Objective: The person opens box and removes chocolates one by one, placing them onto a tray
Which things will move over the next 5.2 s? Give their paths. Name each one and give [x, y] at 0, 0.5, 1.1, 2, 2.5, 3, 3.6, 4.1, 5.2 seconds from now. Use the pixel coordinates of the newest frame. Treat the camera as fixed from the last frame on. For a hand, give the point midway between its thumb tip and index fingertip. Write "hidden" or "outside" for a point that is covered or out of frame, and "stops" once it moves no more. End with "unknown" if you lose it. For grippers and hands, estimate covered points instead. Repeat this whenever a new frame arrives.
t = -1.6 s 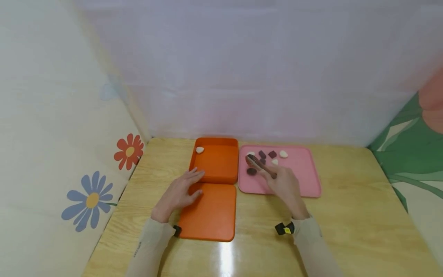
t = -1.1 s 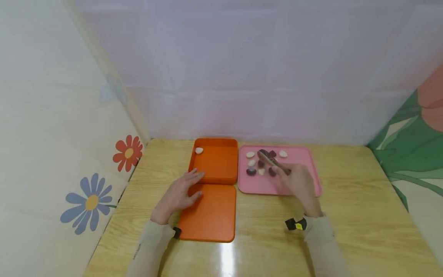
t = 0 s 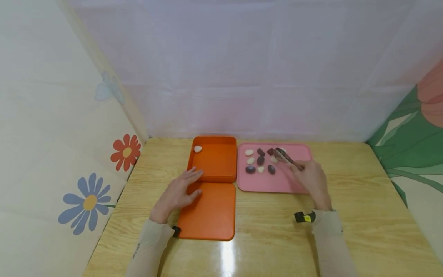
brown tongs: [289, 160] [292, 163] [292, 164] [291, 160] [261, 153] [246, 148] [232, 144] [222, 142] [209, 152]
dark oval chocolate: [278, 150] [282, 154] [283, 157] stops
right hand: [283, 165] [288, 169] [290, 174] [285, 168] [259, 163] [240, 154] [226, 147] [219, 148] [207, 158]

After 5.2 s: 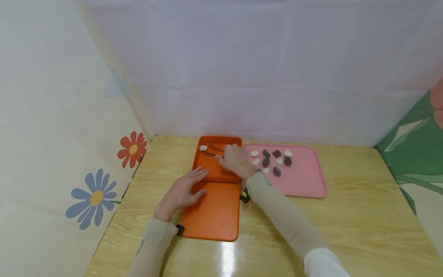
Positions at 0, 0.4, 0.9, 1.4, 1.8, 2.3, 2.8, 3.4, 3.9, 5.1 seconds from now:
brown tongs: [215, 152] [214, 151] [213, 151] [212, 152] [210, 152] [210, 155] [216, 158] [220, 161] [224, 163] [238, 170]
white chocolate: [203, 148] [203, 148] [203, 148] [204, 147] [202, 147] [202, 151] [206, 153] [209, 155] [213, 155] [225, 160]
right hand: [212, 158] [210, 159] [209, 159] [209, 160] [209, 160] [208, 162] [213, 164] [216, 165] [219, 166] [233, 175]

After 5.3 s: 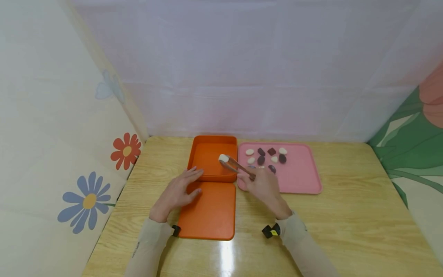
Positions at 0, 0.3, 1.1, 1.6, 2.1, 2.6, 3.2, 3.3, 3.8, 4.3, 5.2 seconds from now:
brown tongs: [237, 168] [244, 166] [271, 161] [283, 162] [288, 164] [293, 166] [296, 169] [296, 170] [297, 171] [298, 172] [299, 168]
white chocolate: [224, 158] [231, 155] [256, 151] [268, 152] [272, 155] [277, 158] [280, 162] [281, 163] [282, 165] stops
right hand: [233, 174] [239, 172] [264, 164] [277, 165] [282, 167] [287, 169] [291, 174] [291, 174] [292, 176] [293, 176] [296, 172]

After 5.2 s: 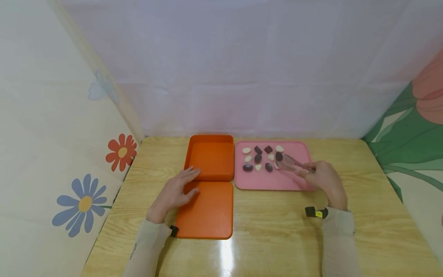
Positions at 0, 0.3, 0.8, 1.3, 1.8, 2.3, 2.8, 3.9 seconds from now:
brown tongs: [296, 165] [298, 163] [302, 155] [309, 150] [312, 152] [317, 155] [320, 157] [320, 158]
right hand: [293, 169] [295, 166] [300, 158] [306, 155] [309, 156] [313, 158] [318, 160] [317, 163]

